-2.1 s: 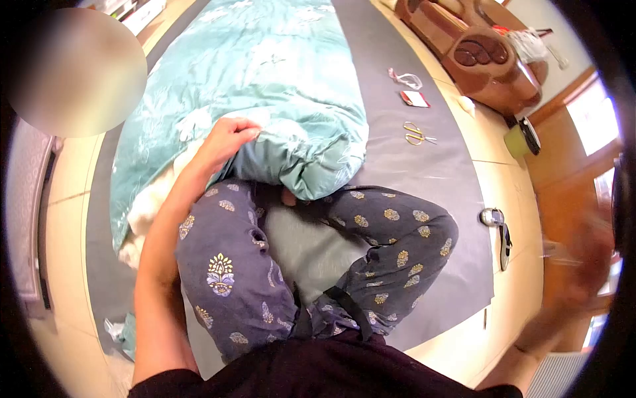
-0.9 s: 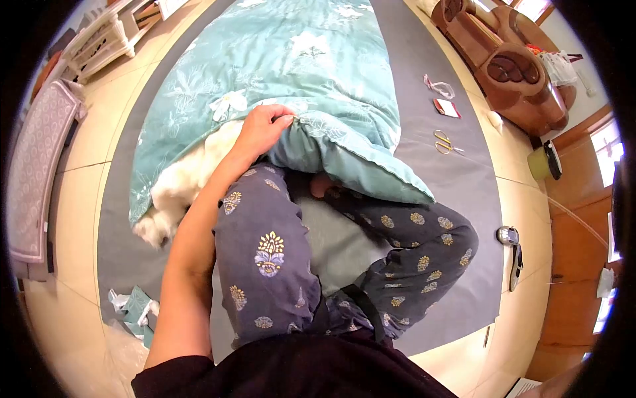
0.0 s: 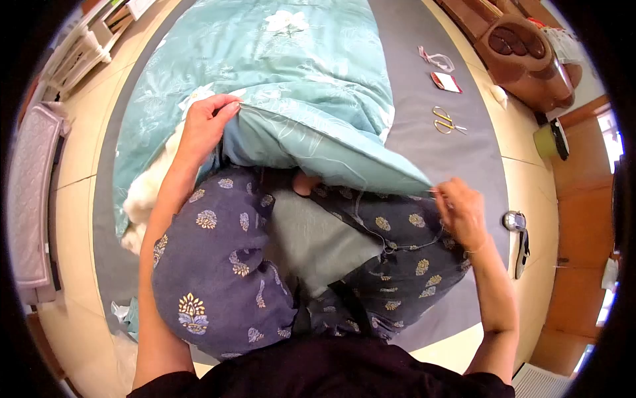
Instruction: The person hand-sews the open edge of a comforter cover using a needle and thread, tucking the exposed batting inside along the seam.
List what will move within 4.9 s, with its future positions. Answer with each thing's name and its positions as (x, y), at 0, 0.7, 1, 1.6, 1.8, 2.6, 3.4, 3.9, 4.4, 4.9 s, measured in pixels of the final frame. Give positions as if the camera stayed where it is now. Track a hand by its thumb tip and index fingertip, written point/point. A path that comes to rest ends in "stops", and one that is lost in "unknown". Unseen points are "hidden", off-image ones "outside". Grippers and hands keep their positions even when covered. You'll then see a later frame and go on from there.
teal floral comforter with white batting: (273, 85) (177, 106) (188, 110) (193, 95) (198, 96) (198, 97) (189, 99) (192, 98) (198, 114) (208, 100)
sewing needle with thread: (433, 191) (326, 138) (274, 118) (277, 105) hidden hidden (272, 145) (272, 154) (261, 191) (270, 162)
left hand: (239, 108)/(243, 105) (221, 121)/(224, 105) (196, 210)/(186, 197) (179, 157)/(177, 142) (215, 151)/(205, 135) (205, 177)/(208, 166) (181, 139)/(182, 121) (189, 141)/(192, 127) (180, 177)/(177, 170) (195, 151)/(201, 142)
right hand: (438, 190)/(444, 192) (255, 115)/(252, 106) (284, 117)/(254, 103) (272, 106)/(268, 96) (274, 102)/(268, 92) (283, 123)/(267, 108) (278, 143)/(260, 126) (273, 154)/(255, 135) (268, 189)/(252, 175) (278, 162)/(263, 149)

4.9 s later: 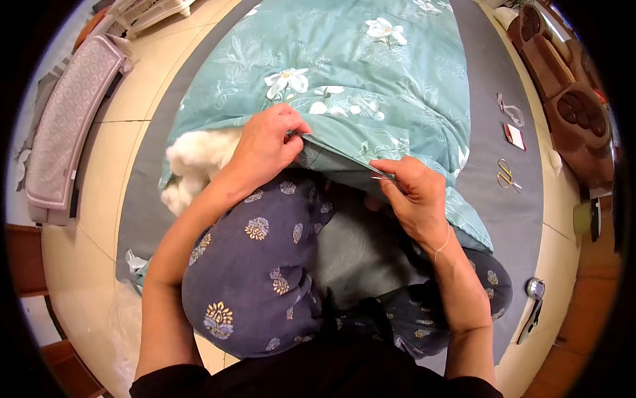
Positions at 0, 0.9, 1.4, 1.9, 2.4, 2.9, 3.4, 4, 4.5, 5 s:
teal floral comforter with white batting: (328, 92) (332, 85) (329, 85) (320, 84) (311, 86) (317, 90) (318, 90) (312, 88) (309, 88) (306, 86)
sewing needle with thread: (378, 178) (376, 141) (374, 134) (414, 115) (368, 130) (366, 127) (364, 128) (362, 126) (360, 122) (363, 131)
left hand: (293, 137)/(303, 130) (332, 147)/(336, 133) (337, 133)/(344, 127) (337, 117)/(343, 119) (336, 115)/(341, 119) (336, 113)/(339, 118) (335, 113)/(340, 117) (335, 115)/(340, 117) (332, 119)/(340, 120) (337, 112)/(343, 115)
right hand: (383, 181)/(376, 164) (378, 143)/(373, 140) (373, 136)/(369, 136) (428, 97)/(418, 89) (374, 137)/(370, 138) (377, 135)/(373, 132) (377, 139)/(372, 131) (373, 139)/(370, 131) (367, 134)/(363, 120) (367, 139)/(361, 132)

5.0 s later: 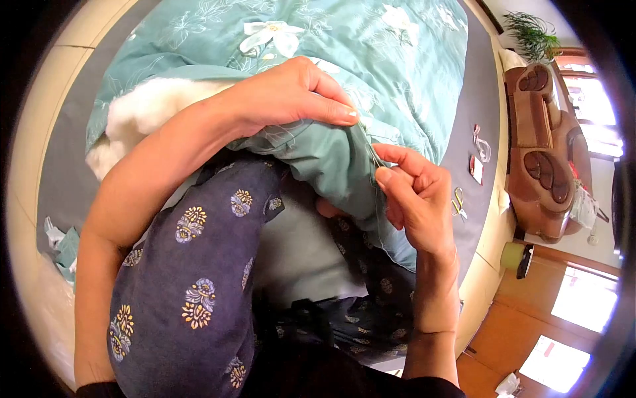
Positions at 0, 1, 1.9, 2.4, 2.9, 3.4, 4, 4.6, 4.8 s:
teal floral comforter with white batting: (320, 62) (312, 60) (308, 55) (303, 55) (308, 52) (304, 50) (304, 51) stops
sewing needle with thread: (375, 155) (369, 147) (374, 156) (362, 153) (369, 151) (368, 146) (366, 144) (349, 146) (347, 137)
left hand: (353, 119)/(353, 121) (351, 126)/(347, 128) (349, 132)/(350, 133) (346, 140)/(344, 136) (339, 123)/(333, 126) (342, 119)/(335, 126) (338, 125)/(338, 124) (335, 142)/(332, 144) (335, 147)/(335, 148)
right hand: (379, 171)/(368, 153) (375, 161)/(367, 149) (382, 174)/(363, 147) (369, 161)/(354, 148) (377, 163)/(361, 148) (376, 156)/(361, 144) (371, 158)/(355, 138) (349, 153)/(341, 141) (350, 140)/(350, 121)

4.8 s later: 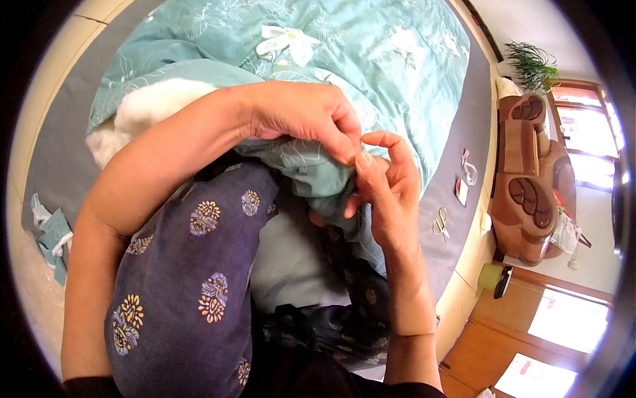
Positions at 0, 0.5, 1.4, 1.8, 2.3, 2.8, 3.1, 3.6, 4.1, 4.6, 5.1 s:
teal floral comforter with white batting: (328, 68) (335, 70) (341, 71) (343, 78) (328, 69) (309, 55) (306, 53) (304, 46) (318, 41) (309, 44) (308, 42)
sewing needle with thread: (360, 153) hidden hidden hidden (422, 208) (405, 185) (391, 167) (360, 129) (363, 188) (369, 186) (367, 181)
left hand: (349, 161)/(346, 162) (349, 148)/(351, 149) (339, 117)/(341, 113) (341, 115)/(341, 112) (343, 122)/(341, 118) (326, 117)/(334, 96) (247, 137)/(248, 125) (230, 107)/(238, 94) (268, 74)/(296, 33) (272, 75)/(276, 60) (275, 68)/(287, 56)
right hand: (363, 156)/(363, 139) (360, 159)/(346, 133) unknown

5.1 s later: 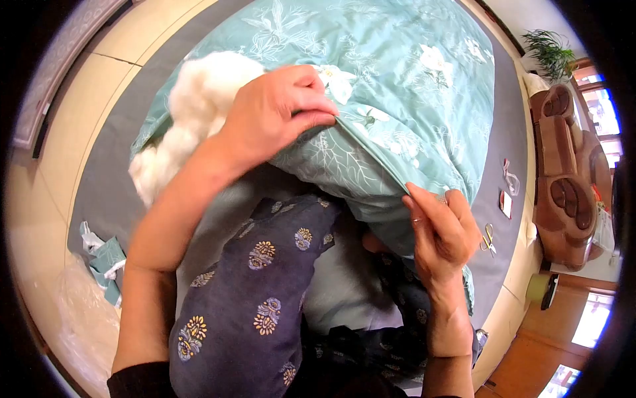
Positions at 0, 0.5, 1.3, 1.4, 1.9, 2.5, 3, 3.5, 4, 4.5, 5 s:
teal floral comforter with white batting: (353, 95) (366, 101) (376, 110) (377, 112) (367, 108) (368, 110) (372, 110) (367, 108) (360, 105) (356, 101) (369, 106)
sewing needle with thread: (416, 220) (429, 211) (408, 212) (405, 212) (388, 212) (400, 161) (398, 161) (395, 157) (399, 164) (394, 159) (402, 171)
left hand: (327, 120)/(336, 109) (314, 134)/(329, 124) (359, 165)/(370, 148) (360, 162)/(370, 148) (360, 135)/(361, 135) (355, 131)/(354, 133) (356, 132)/(356, 134) (355, 156)/(358, 153) (361, 132)/(362, 132) (361, 133)/(365, 125) (355, 145)/(363, 140)
right hand: (413, 202)/(419, 184) (426, 192)/(431, 180) (405, 171)/(404, 163) (403, 169)/(401, 164) (427, 201)/(408, 198) (416, 185)/(408, 170) (416, 184)/(405, 168) (408, 173)/(401, 160) (411, 177)/(401, 168) (401, 165)/(398, 159) (410, 181)/(407, 174)

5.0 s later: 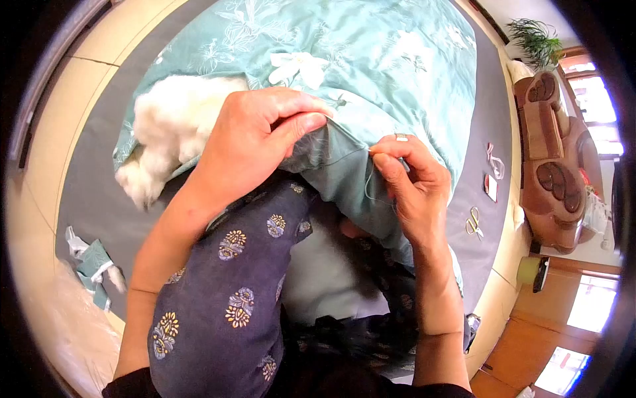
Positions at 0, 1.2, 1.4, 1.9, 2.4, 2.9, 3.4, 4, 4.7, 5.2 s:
teal floral comforter with white batting: (330, 85) (321, 83) (323, 85) (322, 84) (320, 83) (321, 79) (324, 78) (321, 70) (324, 65) (317, 72)
sewing needle with thread: (369, 150) (358, 146) (356, 147) (362, 144) (359, 146) (358, 147) (357, 146) (356, 146) (350, 141) (353, 156)
left hand: (316, 125)/(325, 119) (318, 141)/(327, 130) (317, 143)/(323, 135) (321, 140)/(325, 124) (320, 144)/(316, 136) (321, 135)/(313, 130) (326, 131)/(328, 104) (326, 130)/(328, 100) (335, 142)/(338, 98) (326, 144)/(341, 111)
right hand: (378, 160)/(374, 154) (366, 150)/(360, 150) (365, 152)/(358, 153) (370, 144)/(361, 150) (369, 148)/(360, 153) (368, 150)/(360, 154) (370, 150)/(363, 151) (370, 157)/(368, 151) (364, 150)/(365, 147) (360, 157)/(354, 159)

